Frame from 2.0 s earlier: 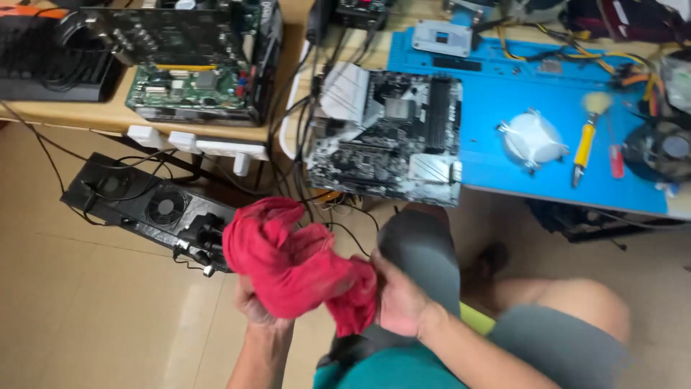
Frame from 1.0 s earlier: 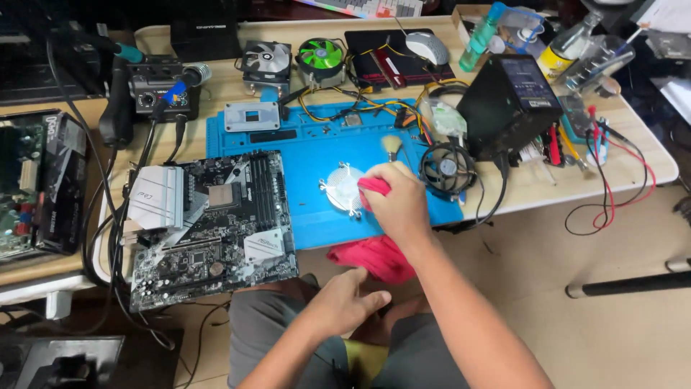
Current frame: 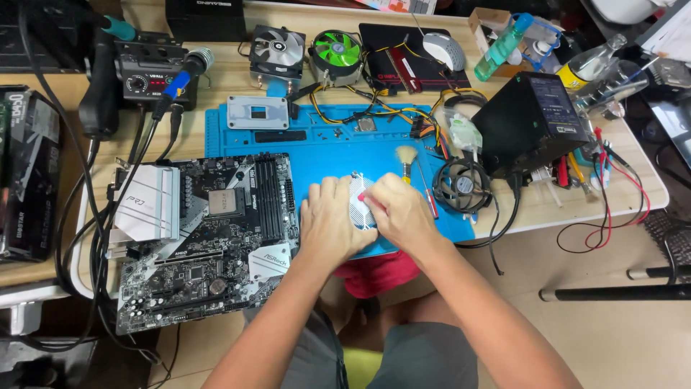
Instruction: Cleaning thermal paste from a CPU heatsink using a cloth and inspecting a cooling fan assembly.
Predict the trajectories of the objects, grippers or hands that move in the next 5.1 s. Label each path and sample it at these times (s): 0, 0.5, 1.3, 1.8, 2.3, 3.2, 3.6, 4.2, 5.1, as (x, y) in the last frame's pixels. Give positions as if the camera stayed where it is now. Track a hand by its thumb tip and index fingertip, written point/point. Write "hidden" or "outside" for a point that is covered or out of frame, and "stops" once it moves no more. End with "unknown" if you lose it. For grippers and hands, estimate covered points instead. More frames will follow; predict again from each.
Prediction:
red cloth: (377, 274) (394, 278) (393, 278) (375, 275) (384, 278) (386, 277) (379, 278) (387, 276) (388, 277)
right hand: (367, 198)/(364, 199) (373, 212)/(372, 217) (368, 212)/(371, 219) (369, 210)/(373, 219) (361, 201)/(360, 205) (363, 198)/(366, 203) (382, 207)/(389, 215) (376, 197)/(378, 203) (360, 199)/(365, 208)

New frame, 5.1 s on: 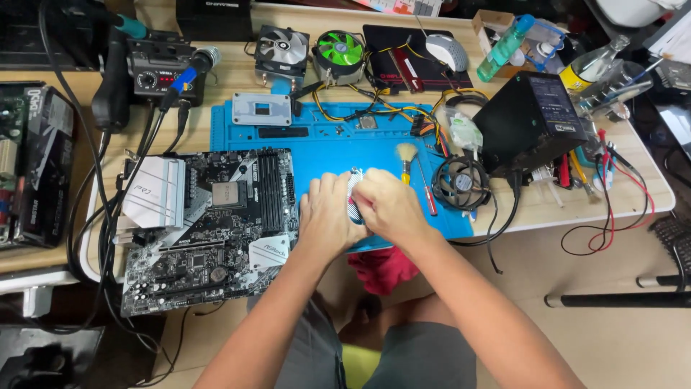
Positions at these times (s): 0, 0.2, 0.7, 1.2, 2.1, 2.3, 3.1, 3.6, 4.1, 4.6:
left hand: (374, 229)/(348, 177) (375, 234)/(349, 179) (374, 231)/(347, 178) (371, 233)/(347, 178) (372, 233)/(348, 178) (360, 220)/(345, 179) (376, 236)/(348, 178) stops
right hand: (357, 193)/(362, 202) (365, 204)/(375, 212) (367, 208)/(378, 214) (364, 206)/(377, 213) (360, 188)/(373, 195) (350, 201)/(359, 207) (370, 194)/(372, 196) (376, 196)/(379, 201) (380, 195)/(391, 203) (385, 193)/(386, 200)

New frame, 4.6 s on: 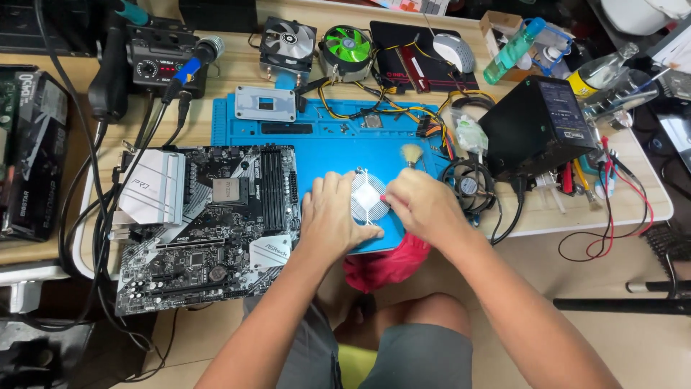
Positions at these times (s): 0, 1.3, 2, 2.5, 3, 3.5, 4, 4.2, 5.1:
red cloth: (384, 266) (382, 273) (385, 271) (379, 273) (378, 270) (378, 275) (396, 282) (410, 292) (431, 294)
left hand: (378, 237)/(352, 177) (376, 236)/(351, 177) (376, 236)/(351, 182) (383, 234)/(353, 182) (375, 233)/(353, 181) (376, 235)/(350, 181) (373, 243)/(348, 177) (392, 242)/(381, 207) (411, 289)/(401, 289)
right hand: (390, 193)/(390, 200) (379, 196)/(386, 201) (367, 208)/(369, 209) (370, 216)/(372, 219) (368, 207)/(372, 209) (360, 196)/(362, 199) (437, 250)/(421, 238) (457, 253)/(437, 242) (452, 288)/(438, 262)

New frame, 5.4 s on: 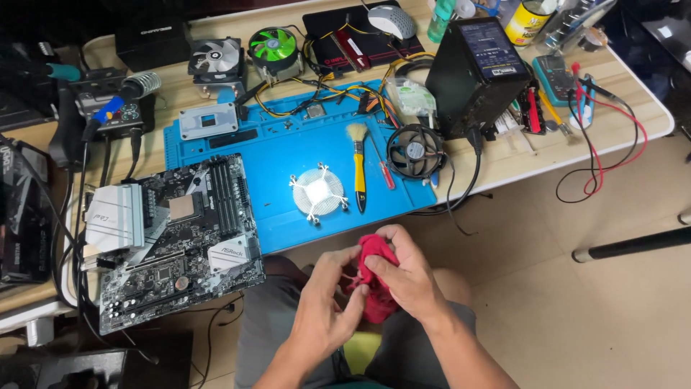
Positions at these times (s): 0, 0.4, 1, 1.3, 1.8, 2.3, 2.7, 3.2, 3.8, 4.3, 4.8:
red cloth: (375, 276) (347, 280) (339, 267) (343, 261) (339, 251) (332, 266) (337, 259) (381, 252) (364, 282) (360, 288) (410, 277)
left hand: (364, 286)/(361, 248) (335, 250)/(337, 260) (315, 216)/(293, 178) (331, 223)/(292, 165) (338, 214)/(301, 178) (336, 215)/(302, 180) (336, 221)/(302, 178) (335, 225)/(310, 180) (382, 276)/(402, 278) (313, 342)/(323, 316) (386, 292)/(390, 272)
right hand: (368, 258)/(371, 243) (339, 279)/(344, 250) (349, 228)/(336, 221) (341, 195)/(332, 189) (311, 201)/(305, 199) (310, 199)/(305, 203) (323, 203)/(323, 210) (444, 213)/(443, 209) (444, 275)/(430, 254) (407, 262)/(411, 248) (410, 269)/(415, 255)

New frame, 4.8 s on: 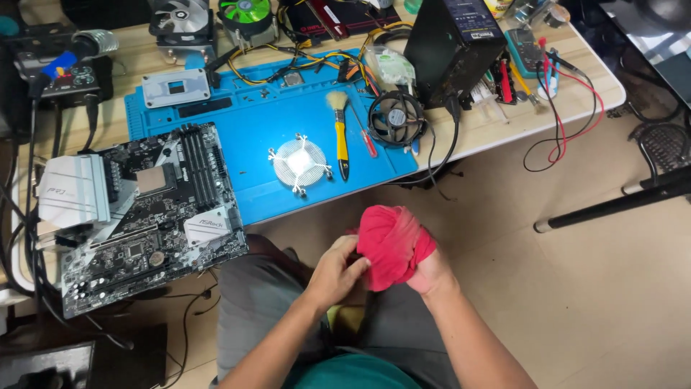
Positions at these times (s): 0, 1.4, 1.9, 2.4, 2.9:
red cloth: (391, 246) (371, 253) (377, 275) (372, 253) (383, 265)
left hand: (369, 261)/(372, 242) (331, 253)/(334, 261) (374, 264)/(375, 248) (369, 252)/(359, 234) (367, 249)/(363, 243)
right hand: (391, 239)/(395, 227) (412, 235)/(411, 229) (411, 234)/(407, 221) (367, 287)/(370, 252) (441, 268)/(414, 232)

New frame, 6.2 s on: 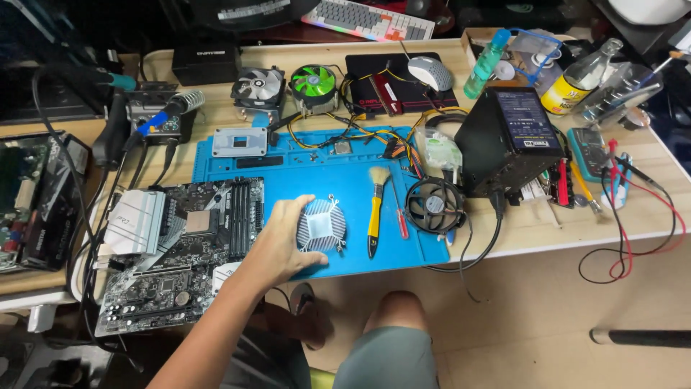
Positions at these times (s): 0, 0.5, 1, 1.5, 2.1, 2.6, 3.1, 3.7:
round silver CPU heatsink: (321, 225) (321, 231) (316, 234) (319, 237) (327, 254) (336, 237) stops
yellow-handled brush: (376, 213) (376, 213) (380, 212) (384, 271) (358, 281) (363, 213) (356, 222) (356, 222)
left hand: (326, 263)/(313, 196) (308, 233)/(301, 191) (305, 241)/(305, 212) (307, 251)/(308, 228) (316, 259)/(314, 233) (323, 306)/(334, 269) outside (72, 373)/outside

